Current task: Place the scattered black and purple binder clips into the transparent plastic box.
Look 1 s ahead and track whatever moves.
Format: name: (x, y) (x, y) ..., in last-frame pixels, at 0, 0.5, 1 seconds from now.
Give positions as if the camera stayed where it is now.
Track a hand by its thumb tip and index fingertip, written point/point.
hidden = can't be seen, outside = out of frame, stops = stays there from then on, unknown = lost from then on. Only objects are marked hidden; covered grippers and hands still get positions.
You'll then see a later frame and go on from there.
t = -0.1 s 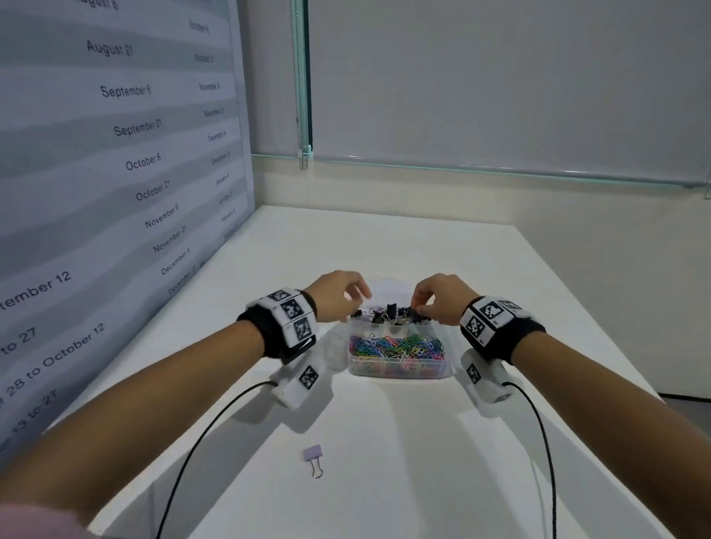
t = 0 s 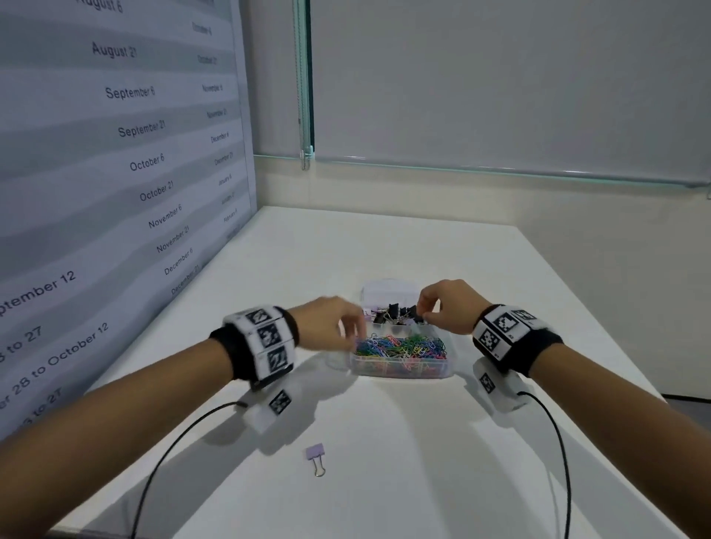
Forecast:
purple binder clip: (315, 455) (326, 438) (366, 338)
left hand: (355, 341)/(366, 338) (325, 445)/(327, 428) (372, 325)/(365, 312)
right hand: (424, 312)/(420, 315) (432, 367)/(426, 364) (432, 393)/(419, 387)

